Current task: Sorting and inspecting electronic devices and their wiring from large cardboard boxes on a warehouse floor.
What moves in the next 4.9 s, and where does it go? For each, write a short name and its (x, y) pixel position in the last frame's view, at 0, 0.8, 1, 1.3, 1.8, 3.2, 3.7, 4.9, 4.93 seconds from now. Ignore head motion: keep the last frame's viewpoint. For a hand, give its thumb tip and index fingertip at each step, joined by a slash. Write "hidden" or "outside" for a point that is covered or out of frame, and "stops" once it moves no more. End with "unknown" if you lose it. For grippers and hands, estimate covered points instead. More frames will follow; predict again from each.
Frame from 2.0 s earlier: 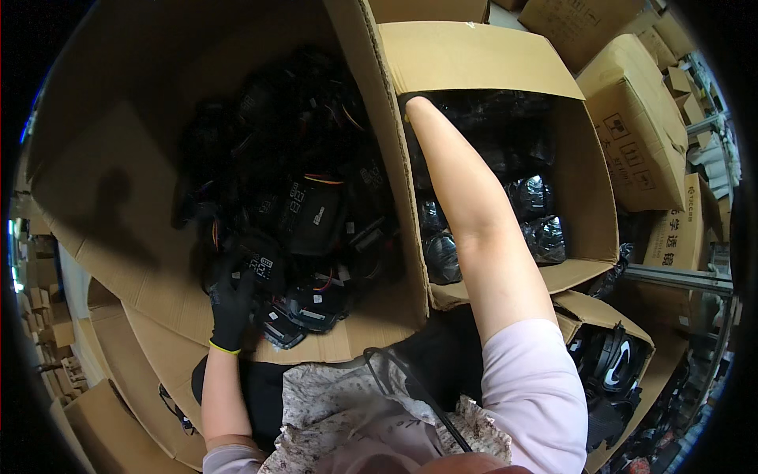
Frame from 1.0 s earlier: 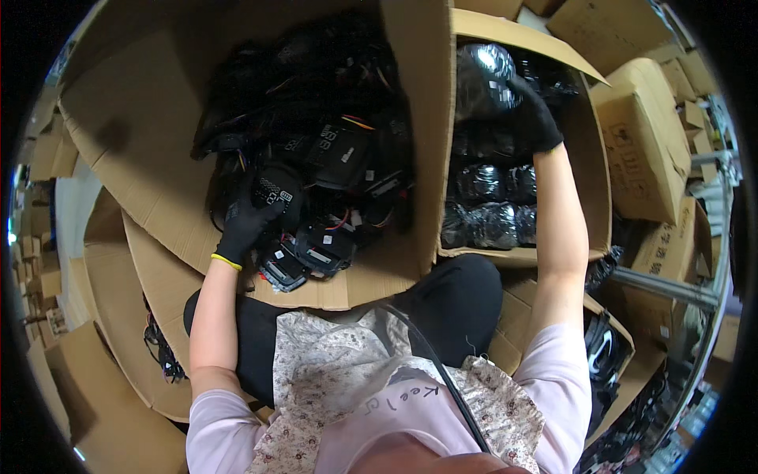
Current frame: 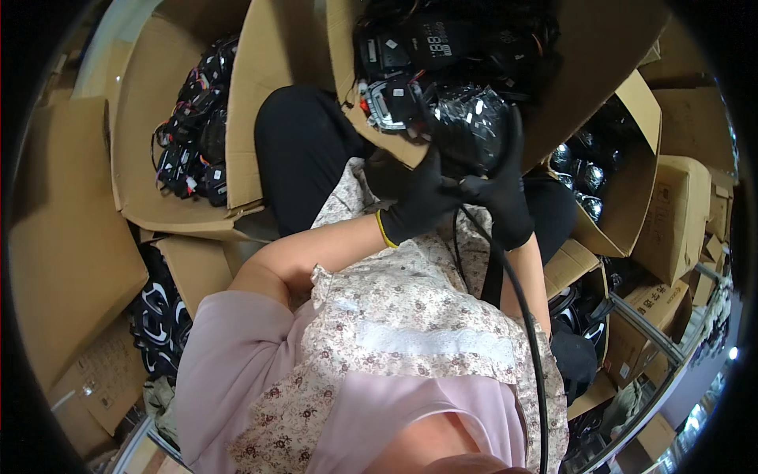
stack of plastic-wrapped dark covers: (467, 126) (558, 219) (560, 220) (564, 220) (566, 224) (574, 215) (571, 207) stops
single film-covered display cover: hidden hidden hidden hidden (629, 235) (612, 209) (630, 241) (551, 161) (551, 163)
left hand: (479, 181)/(462, 131) (541, 214)/(533, 206) (542, 220)/(534, 205) (540, 219)/(534, 206) (530, 222)/(532, 210) (542, 229)/(570, 181) (513, 150)/(517, 122) (402, 26)/(404, 10) (393, 23)/(392, 8)
right hand: (456, 182)/(511, 106) (533, 254)/(581, 211) (536, 255)/(583, 213) (551, 258)/(596, 217) (616, 240)/(643, 215) (605, 227)/(621, 214) (623, 248)/(632, 231) (532, 202)/(567, 149) (531, 201)/(565, 148)

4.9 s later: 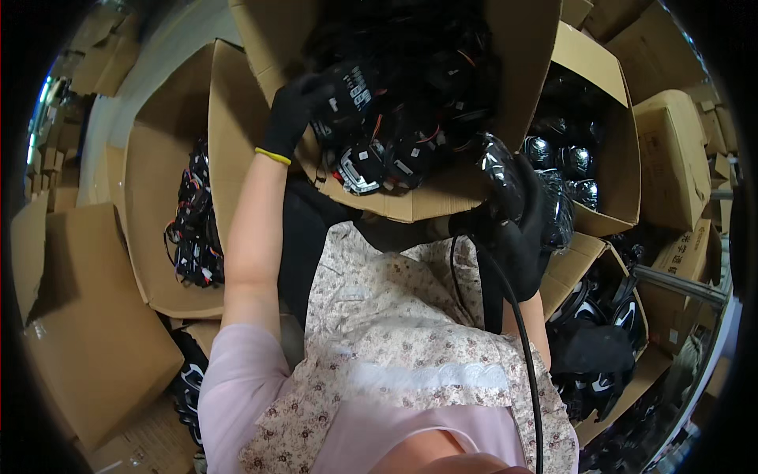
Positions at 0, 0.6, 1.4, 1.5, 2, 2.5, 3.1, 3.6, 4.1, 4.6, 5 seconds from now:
single film-covered display cover: (502, 175) (495, 178) (446, 175) (447, 176) (437, 181) (438, 178) (433, 179) (435, 183) (472, 169) (452, 184) (449, 180)
black display unit with colored wires: hidden hidden hidden hidden hidden hidden outside outside (389, 121) (429, 157) (441, 170)
black display unit with white digits: hidden (430, 74) (399, 133) stops
left hand: (333, 94)/(329, 79) (425, 64)/(432, 59) (378, 36)/(371, 30) (375, 21)/(368, 10) (330, 42)/(320, 39) (345, 28)/(328, 24) outside (243, 9)/(242, 1) (347, 88)/(377, 76) (366, 152)/(404, 135) (409, 181)/(426, 149)
right hand: (490, 220)/(515, 154) (478, 222)/(510, 156) (448, 212)/(460, 158) (446, 209)/(458, 160) (433, 211)/(447, 161) (440, 205)/(446, 164) (430, 219)/(443, 162) (438, 219)/(445, 162) (459, 201)/(482, 151) (407, 223)/(480, 167) (409, 227)/(476, 172)

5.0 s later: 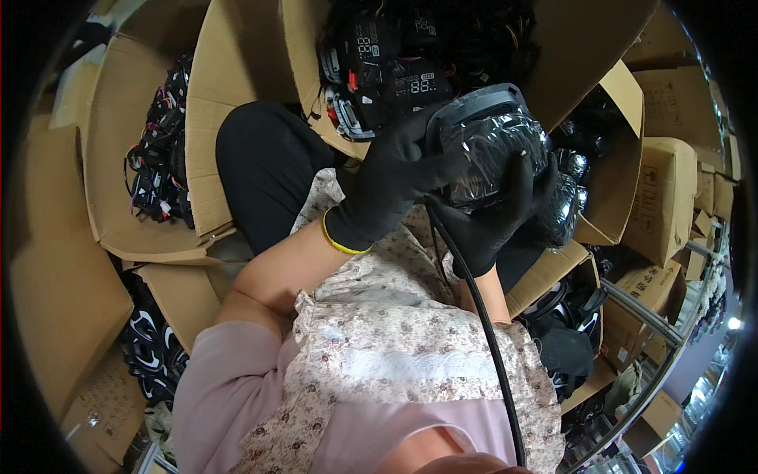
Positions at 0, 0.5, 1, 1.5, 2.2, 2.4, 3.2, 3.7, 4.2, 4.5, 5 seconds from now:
single film-covered display cover: (491, 154) (493, 151) (494, 150) (484, 125) (460, 149) (455, 140) (451, 145) (449, 147) (448, 160) hidden hidden
black display unit with colored wires: (486, 140) (491, 147) (492, 148) (484, 125) (461, 144) (456, 135) (455, 139) (458, 136) (459, 150) (459, 148) (444, 125)
left hand: (456, 143)/(471, 112) (477, 178)/(467, 119) (469, 165)/(457, 118) (468, 143)/(457, 112) (463, 164)/(471, 103) (460, 155)/(470, 121) (447, 142)/(453, 109) (427, 139)/(436, 100) (447, 172)/(463, 124) (441, 175)/(450, 137) (418, 142)/(436, 105)
right hand: (422, 191)/(525, 155) (430, 181)/(523, 153) (445, 183)/(521, 149) (444, 167)/(500, 126) (480, 167)/(488, 146) (465, 157)/(485, 128) (462, 149)/(470, 130) (464, 158)/(500, 115) (438, 176)/(482, 146) (432, 167)/(479, 154) (434, 177)/(479, 157)

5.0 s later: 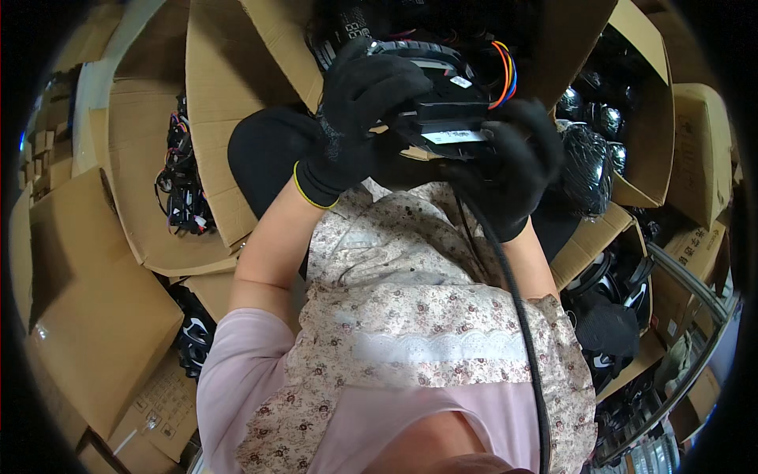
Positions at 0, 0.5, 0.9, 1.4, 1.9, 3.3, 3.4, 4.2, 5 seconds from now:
black display unit with colored wires: (438, 101) (453, 127) (446, 117) (442, 94) (447, 106) (67, 247) (66, 242) hidden hidden
left hand: (418, 123)/(423, 81) (437, 160)/(457, 103) (406, 109)/(393, 54) (407, 137)/(402, 123) (397, 138)/(386, 117) (95, 244)/(92, 224) (105, 235)/(102, 217) (159, 129)/(148, 122) (202, 86)/(204, 73)
right hand: (441, 158)/(482, 131) (445, 162)/(466, 144) (465, 170)/(491, 145) (440, 159)/(489, 108) (457, 155)/(479, 137) (685, 309)/(694, 280) (688, 335)/(700, 309) unknown

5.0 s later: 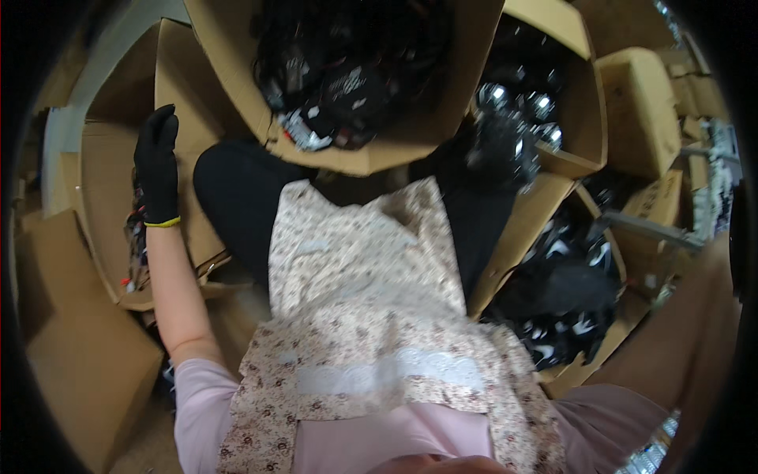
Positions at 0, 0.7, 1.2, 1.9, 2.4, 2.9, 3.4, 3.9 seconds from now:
round black display unit: (296, 74) (299, 79) (314, 96) (315, 76) (313, 90) (312, 101) stops
left hand: (172, 120)/(173, 109) (300, 58)/(290, 47) (320, 47)/(316, 35) outside outside outside outside (198, 8)/outside
right hand: (636, 215)/(658, 199) (382, 149)/(369, 131) (351, 112)/(345, 96) (337, 117)/(332, 104) (330, 95)/(322, 89) outside outside outside

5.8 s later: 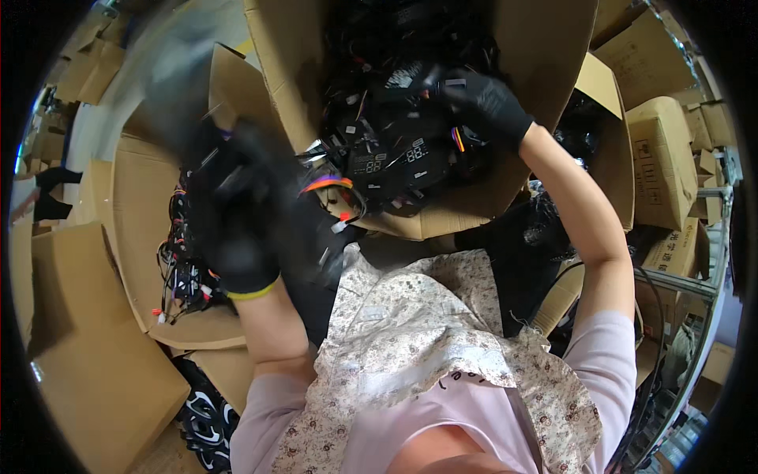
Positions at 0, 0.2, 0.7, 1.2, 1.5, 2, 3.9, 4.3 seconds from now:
pair of black display units: (219, 148) (307, 96) (353, 136) (345, 141) (352, 150) stops
black display unit with colored wires: hidden hidden hidden outside (588, 7) (415, 95) (369, 138) (498, 220)
left hand: (188, 207)/(208, 168) (262, 112)/(285, 85) (336, 126)/(351, 118) (338, 129)/(331, 123) (472, 113)/(429, 46) (369, 112)/(400, 105) (291, 123)/(351, 86) (468, 196)/(500, 191)
right hand: (441, 103)/(416, 86) (465, 124)/(446, 111) (407, 32)/(409, 14) (463, 5)/outside outside (457, 143)/(442, 122) (558, 242)/(582, 190) (555, 250)/(566, 185)

